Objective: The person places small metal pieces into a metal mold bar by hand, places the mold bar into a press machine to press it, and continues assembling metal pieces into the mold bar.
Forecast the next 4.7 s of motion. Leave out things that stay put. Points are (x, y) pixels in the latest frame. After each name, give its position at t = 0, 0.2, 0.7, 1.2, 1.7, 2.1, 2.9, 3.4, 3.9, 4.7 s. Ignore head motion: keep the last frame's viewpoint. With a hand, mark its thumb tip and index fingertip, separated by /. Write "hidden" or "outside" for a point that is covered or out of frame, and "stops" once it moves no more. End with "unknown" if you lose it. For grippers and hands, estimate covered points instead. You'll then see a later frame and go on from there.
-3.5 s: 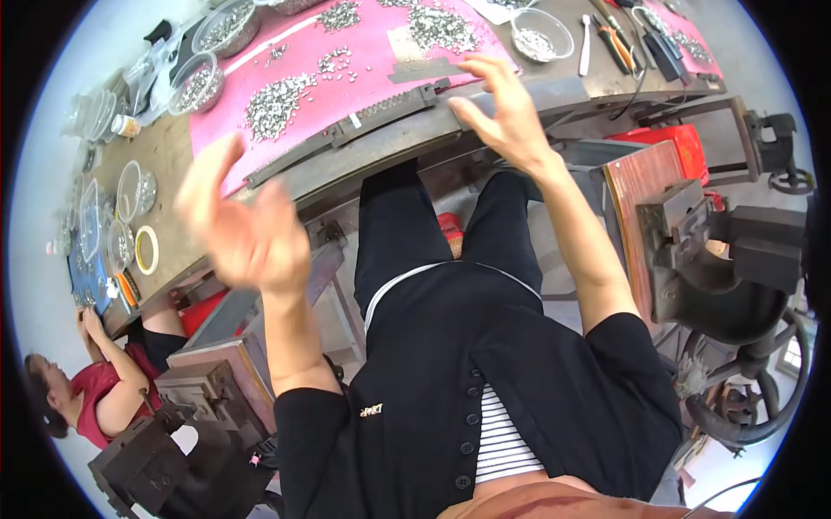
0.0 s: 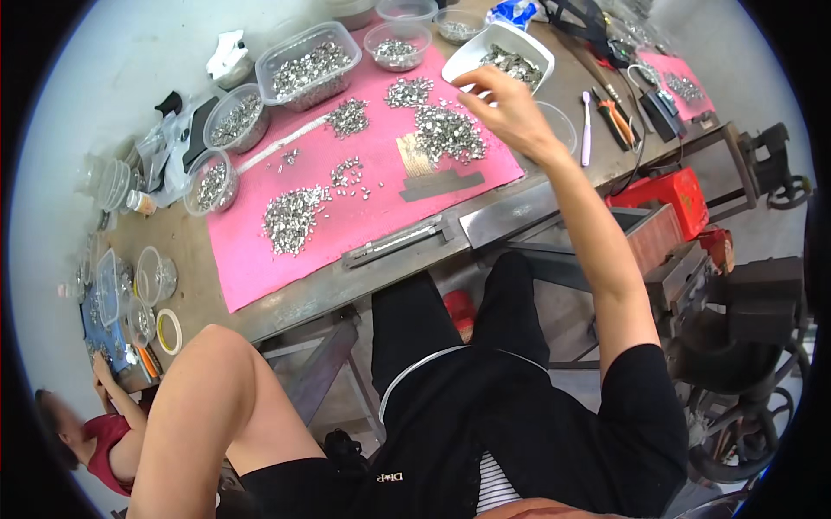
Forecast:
right hand: (462, 96)/(457, 82) (424, 94)/(424, 83) (425, 87)/(426, 84) (423, 155)/(422, 150) (423, 191)/(417, 184) (420, 188)/(421, 183) (432, 217)/(435, 211) (436, 211)/(436, 206) (435, 207)/(436, 202) (377, 130)/(380, 127)

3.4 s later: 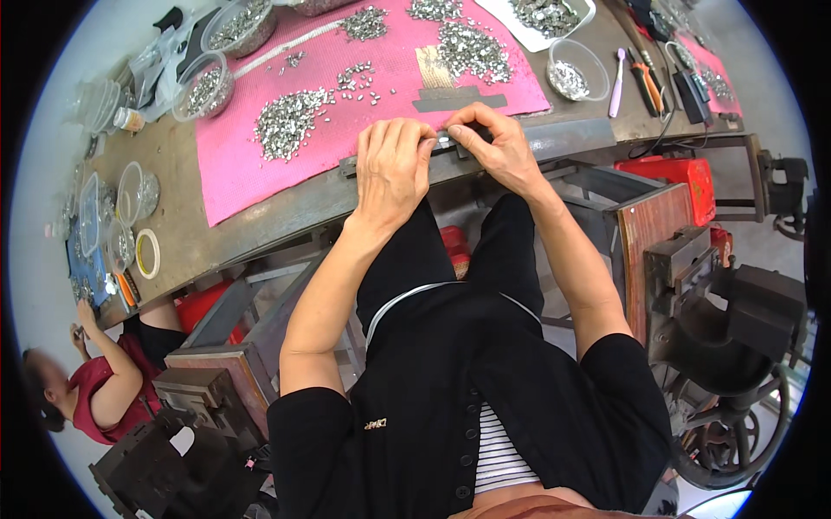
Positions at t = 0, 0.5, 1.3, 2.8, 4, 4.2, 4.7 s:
left hand: (429, 142)/(426, 135) (432, 151)/(431, 139) (349, 42)/(344, 39) (420, 151)/(416, 139) (460, 90)/(455, 81) (456, 93)/(452, 84) (445, 93)/(441, 85)
right hand: (451, 129)/(451, 124) (450, 123)/(452, 119) (395, 40)/(398, 38) (440, 143)/(440, 137) (491, 103)/(481, 93) (491, 103)/(483, 92) (470, 85)/(471, 78)

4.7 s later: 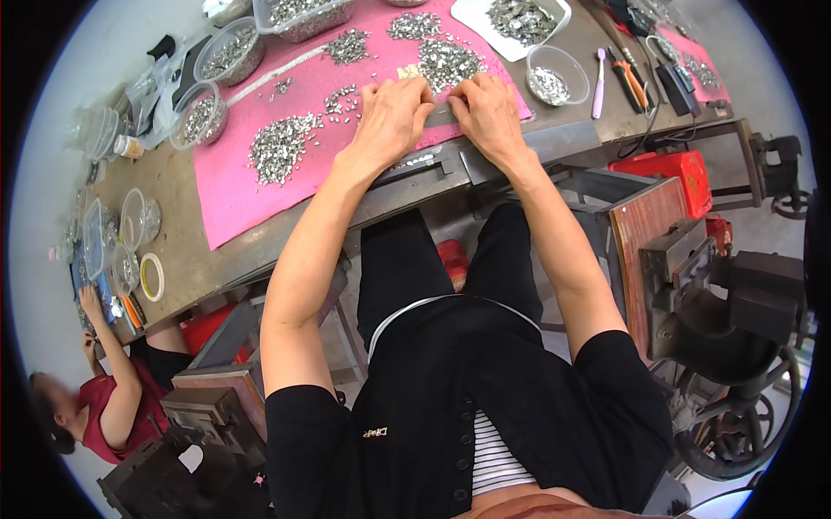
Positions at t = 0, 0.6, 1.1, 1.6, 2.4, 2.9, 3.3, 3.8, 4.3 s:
left hand: (429, 109)/(425, 103) (428, 109)/(423, 104) (390, 154)/(381, 150) (409, 158)/(406, 155) (411, 157)/(405, 152) (416, 167)/(409, 153) (410, 170)/(401, 150) (403, 173)/(390, 147) (403, 171)/(390, 146)
right hand: (453, 100)/(454, 92) (452, 101)/(455, 98) (431, 151)/(432, 147) (433, 152)/(428, 139) (448, 143)/(444, 136) (453, 92)/(451, 90) (446, 95)/(450, 92) (421, 151)/(424, 147) (418, 152)/(422, 147)

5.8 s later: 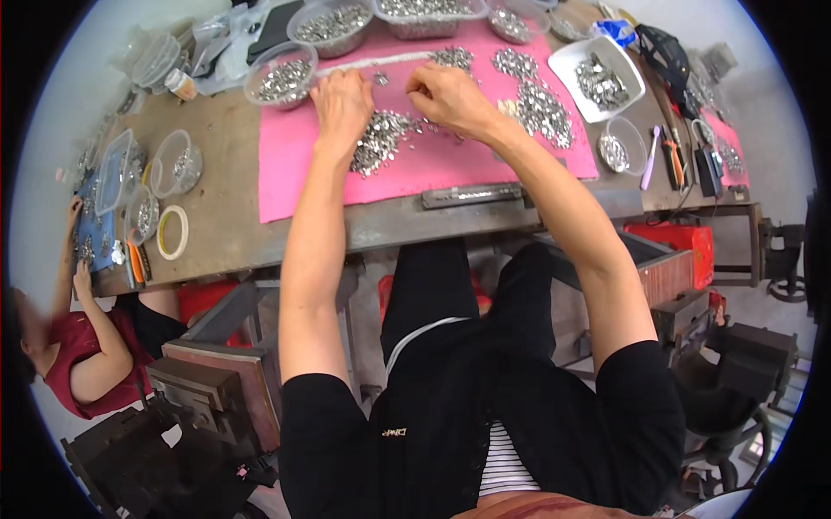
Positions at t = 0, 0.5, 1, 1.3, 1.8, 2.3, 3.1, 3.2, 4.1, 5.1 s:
left hand: (367, 82)/(358, 80) (403, 110)/(407, 107) (453, 190)/(451, 185) (455, 193)/(454, 187) (403, 138)/(402, 129) (381, 81)/(372, 76) (434, 162)/(433, 157) (433, 161)/(433, 157) (435, 160)/(436, 154) (467, 194)/(465, 185)
right hand: (414, 93)/(415, 90) (468, 139)/(468, 131) (474, 189)/(475, 182) (474, 191)/(473, 185) (455, 154)/(471, 147) (484, 159)/(487, 157) (480, 190)/(484, 186) (484, 192)/(487, 186) (390, 70)/(395, 68) (489, 191)/(489, 185)

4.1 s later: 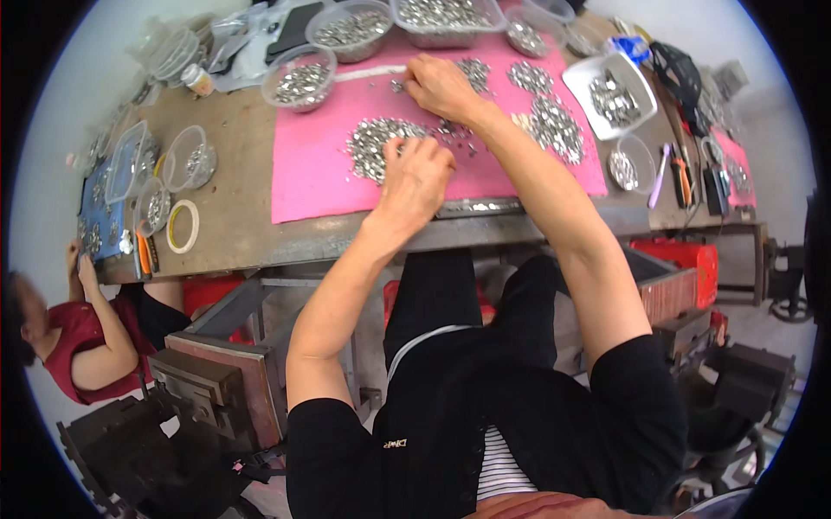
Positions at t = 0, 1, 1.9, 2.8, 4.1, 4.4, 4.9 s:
left hand: (448, 170)/(449, 164) (478, 205)/(476, 197) (369, 90)/(367, 82) (445, 166)/(443, 160) (489, 204)/(489, 197) (476, 157)/(478, 148) (467, 153)/(463, 148)
right hand: (407, 78)/(412, 77) (499, 204)/(500, 198) (483, 126)/(475, 118) (477, 138)/(477, 131) (492, 151)/(488, 144) (493, 155)/(494, 149) (504, 202)/(510, 194)

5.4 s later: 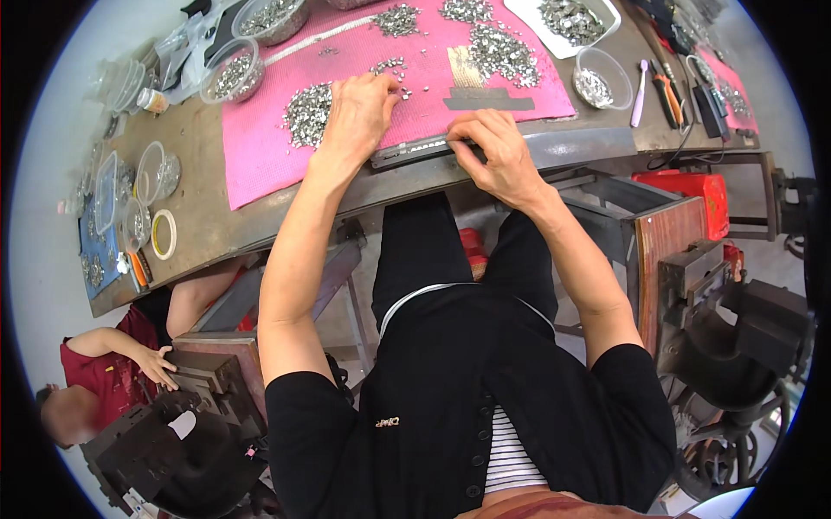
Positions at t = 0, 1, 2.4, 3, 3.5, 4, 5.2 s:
long steel mold bar: (426, 148) (436, 145) (700, 280) (706, 283) (703, 281) (705, 281) (701, 294)
black press handwheel: (734, 428) (734, 428) (734, 428) (749, 436) (740, 435) (742, 439) hidden
left hand: (398, 95)/(395, 88) (392, 162)/(373, 128) (705, 263)/(709, 250) (673, 314)/(704, 273) (678, 314)/(706, 276) (680, 310)/(707, 277) (687, 290)/(700, 285)
right hand: (459, 142)/(459, 137) (492, 157)/(487, 116) (698, 417)/(714, 428) (726, 484)/(720, 486) unknown

